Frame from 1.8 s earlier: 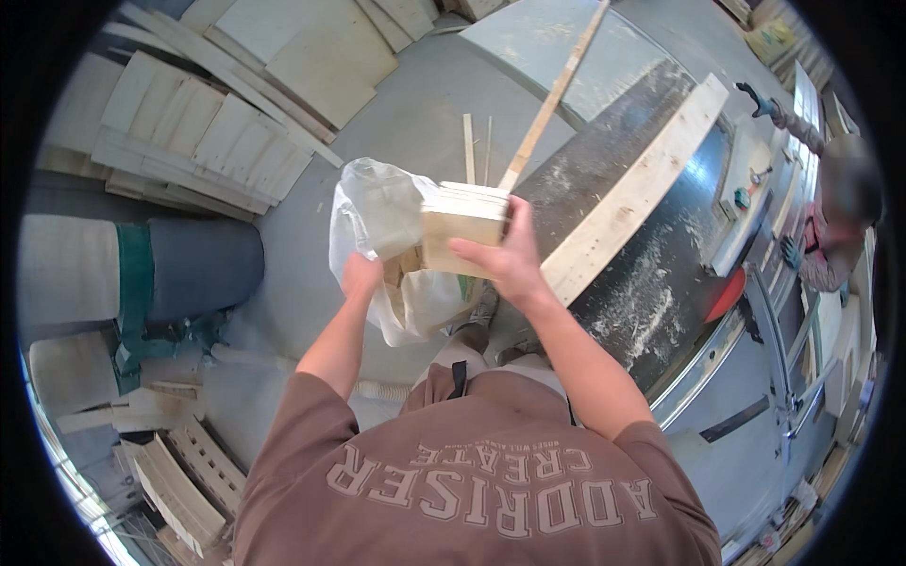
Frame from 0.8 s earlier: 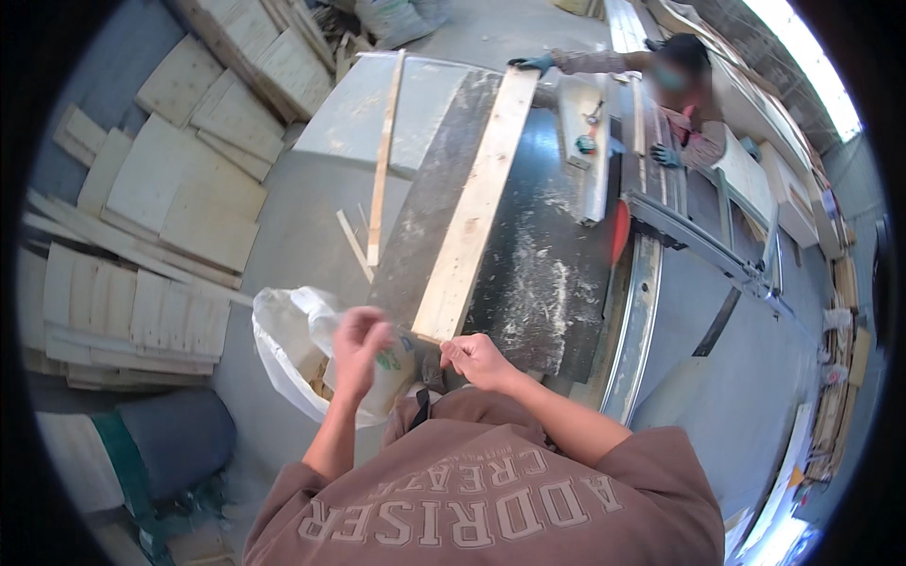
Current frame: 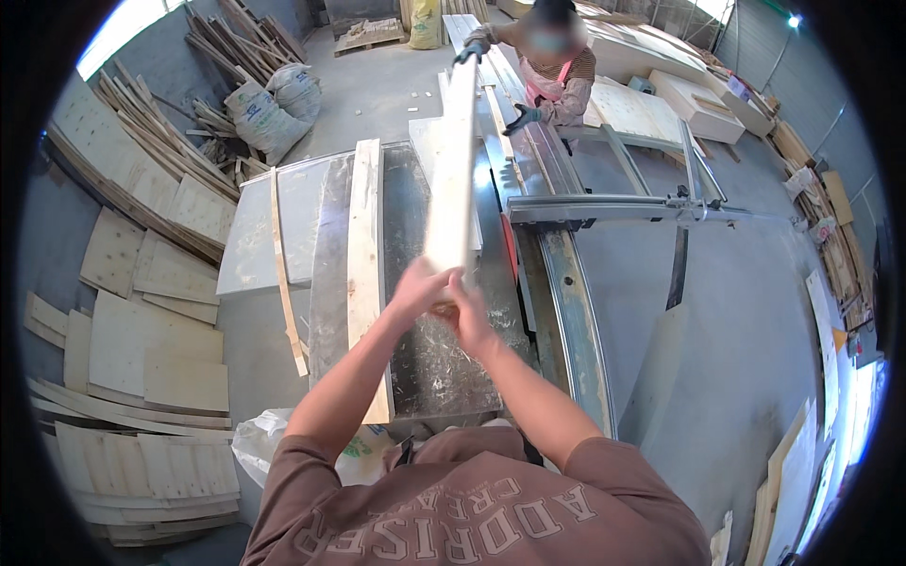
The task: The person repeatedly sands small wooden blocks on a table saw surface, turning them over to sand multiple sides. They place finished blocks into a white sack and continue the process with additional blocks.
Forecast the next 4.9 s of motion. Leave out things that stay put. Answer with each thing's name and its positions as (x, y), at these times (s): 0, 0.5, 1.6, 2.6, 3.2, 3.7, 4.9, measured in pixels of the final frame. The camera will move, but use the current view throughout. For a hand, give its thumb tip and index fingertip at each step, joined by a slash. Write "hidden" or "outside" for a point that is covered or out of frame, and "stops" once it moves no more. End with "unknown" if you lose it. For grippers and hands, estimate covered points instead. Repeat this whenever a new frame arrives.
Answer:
long pale wooden plank: (453, 170) (575, 190) stops
long pale wooden plank: (365, 276) (358, 273) (551, 265) (633, 222) (634, 219) (622, 223) (562, 149)
left hand: (442, 272)/(433, 275) (386, 367)/(345, 354) (537, 360)/(515, 352) (372, 410)/(358, 405) (367, 406)/(354, 401) (385, 388)/(347, 371) (389, 382)/(354, 365)
right hand: (449, 277)/(440, 285) (635, 211)/(608, 212) (527, 382)/(531, 390) (619, 257)/(625, 276) (612, 267)/(615, 281) (617, 277)/(611, 285) (430, 408)/(438, 412)

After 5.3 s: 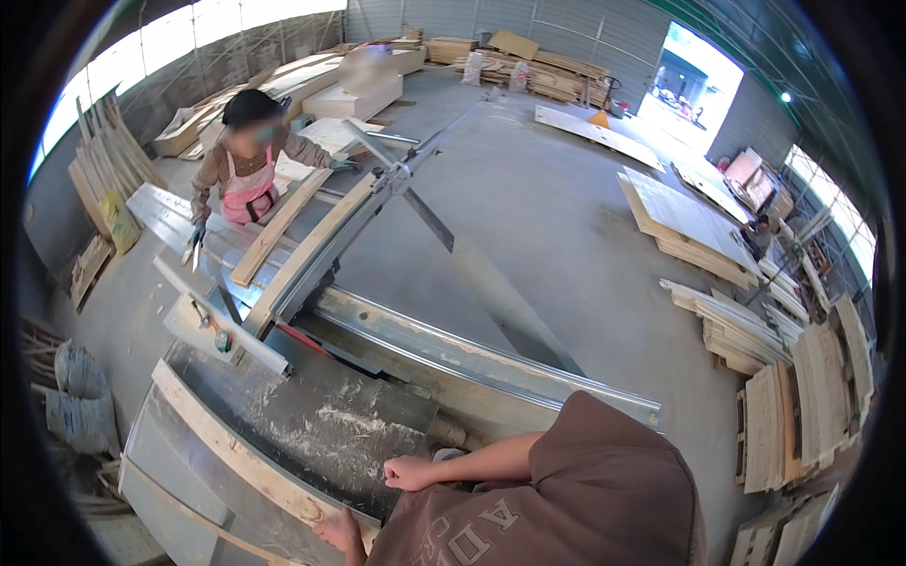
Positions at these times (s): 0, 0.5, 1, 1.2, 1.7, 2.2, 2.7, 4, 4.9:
left hand: (346, 512)/(313, 530) (347, 509)/(304, 517) (351, 514)/(311, 514) (352, 513)/(312, 515) (351, 512)/(311, 514) (366, 482)/(329, 482) stops

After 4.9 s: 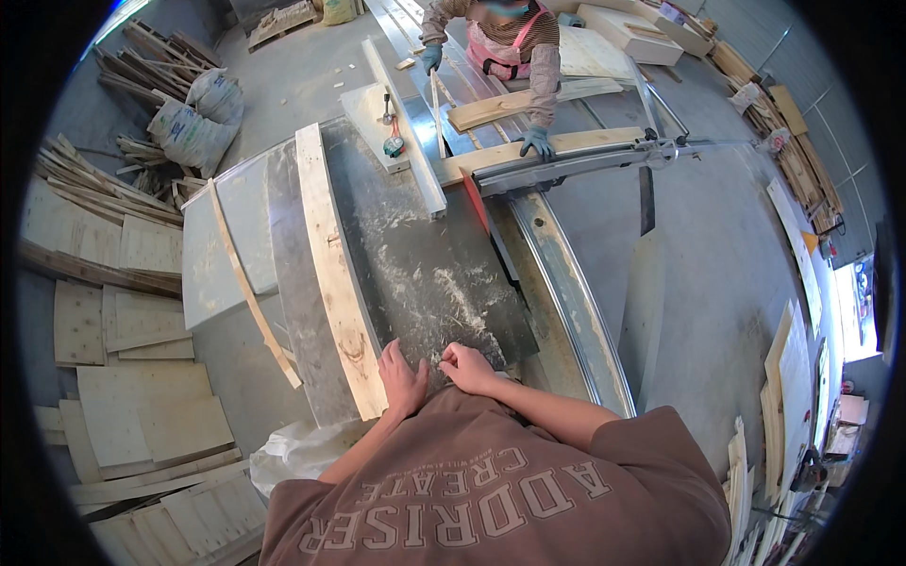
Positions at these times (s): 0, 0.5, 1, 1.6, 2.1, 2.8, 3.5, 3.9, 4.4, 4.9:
small square wooden block: hidden hidden (473, 233) (478, 233) (447, 330) (448, 338) stops
left hand: (423, 362)/(396, 340) (427, 361)/(401, 338) (428, 365)/(403, 343) (437, 399)/(410, 381) (440, 386)/(414, 367) (447, 359)/(435, 346) (442, 359)/(440, 329) (442, 358)/(440, 329) (455, 357)/(429, 335) (451, 354)/(426, 338)
right hand: (441, 364)/(447, 359) (442, 361)/(448, 358) (449, 356)/(454, 351) (464, 243)/(455, 223) (456, 333)/(434, 314) (464, 352)/(468, 325) (472, 351)/(459, 327) (472, 353)/(463, 321) (459, 355)/(471, 333) (464, 349)/(474, 330)

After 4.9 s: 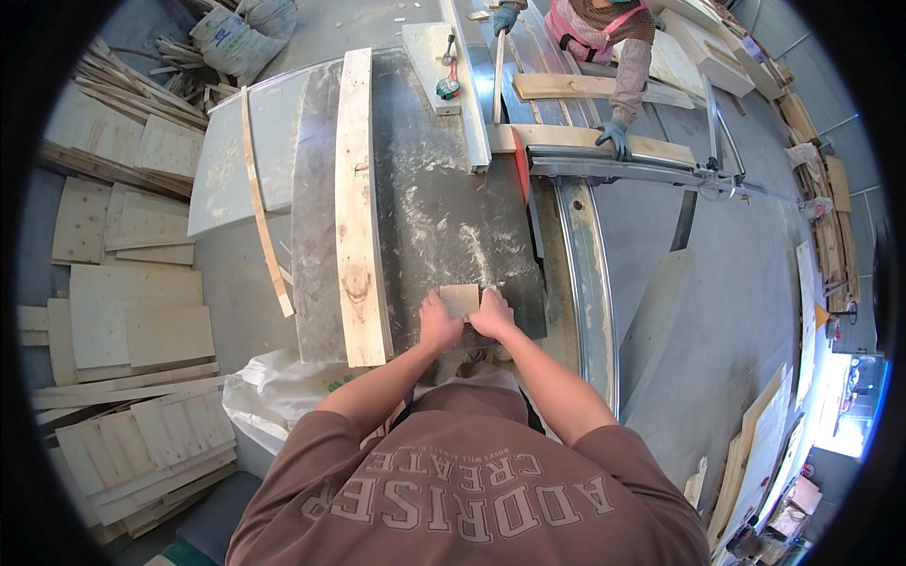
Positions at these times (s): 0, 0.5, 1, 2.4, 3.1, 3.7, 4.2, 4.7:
small square wooden block: hidden (507, 186) (512, 187) (461, 301) stops
left hand: (456, 316)/(434, 293) (431, 321)/(412, 300) (422, 344)/(399, 326) (452, 326)/(448, 306) (445, 309)/(450, 288) (445, 312)/(448, 291) (444, 315)/(449, 285) (458, 316)/(453, 296)
right hand: (471, 314)/(486, 297) (495, 265)/(493, 250) (500, 195)/(498, 170) (467, 320)/(477, 299) (474, 318)/(470, 284) (475, 305)/(472, 281) (474, 308)/(472, 281) (461, 314)/(463, 298)

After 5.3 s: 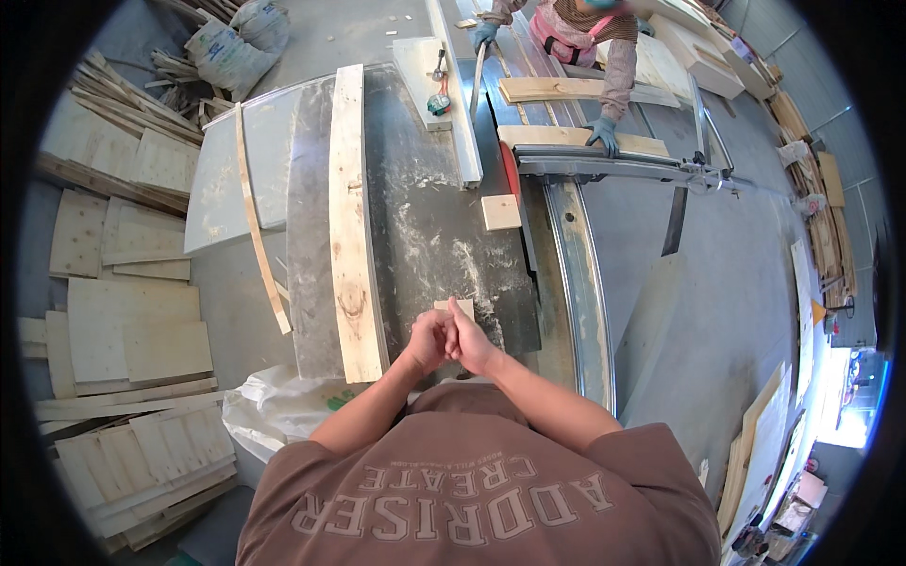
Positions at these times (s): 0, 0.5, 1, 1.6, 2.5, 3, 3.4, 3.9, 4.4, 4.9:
small square wooden block: (500, 212) (504, 210) (465, 259) (456, 318) stops
left hand: (445, 305)/(452, 333) (411, 315)/(414, 321) (414, 323)/(418, 326) (438, 329)/(441, 316) (442, 326)/(446, 305) (443, 330)/(447, 305) (444, 333)/(448, 307) (443, 338)/(447, 306) stops
right hand: (455, 295)/(446, 332) (489, 230)/(484, 203) (471, 265)/(459, 237) (460, 325)/(476, 292) (471, 325)/(466, 298) stops

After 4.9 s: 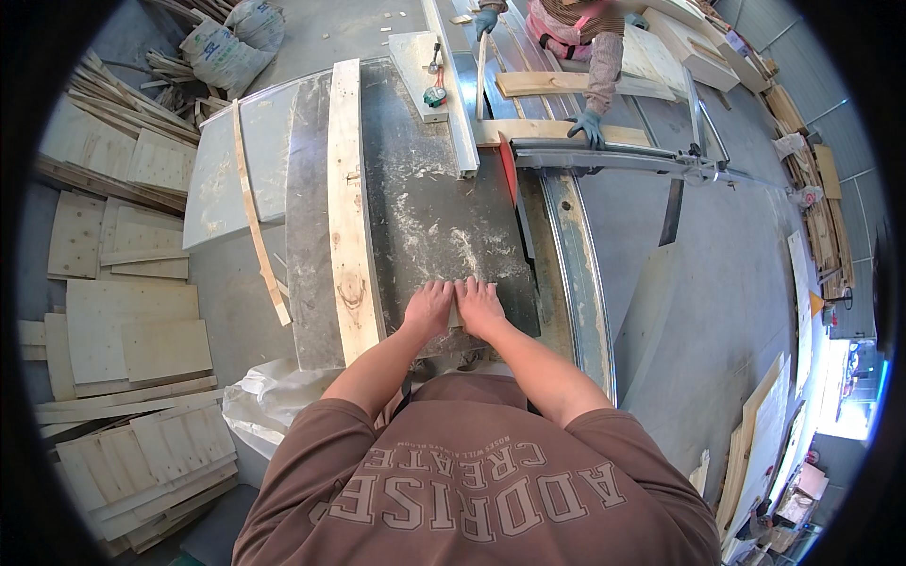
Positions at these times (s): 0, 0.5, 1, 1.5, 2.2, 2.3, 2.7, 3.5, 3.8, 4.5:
small square wooden block: hidden hidden (500, 213) (502, 215) (455, 302) stops
right hand: (470, 318)/(464, 286) (470, 318)/(463, 286) (467, 324)/(462, 284) (496, 224)/(489, 198) (466, 323)/(447, 275) (459, 326)/(441, 281) (460, 307)/(472, 291) (476, 319)/(467, 290) stops

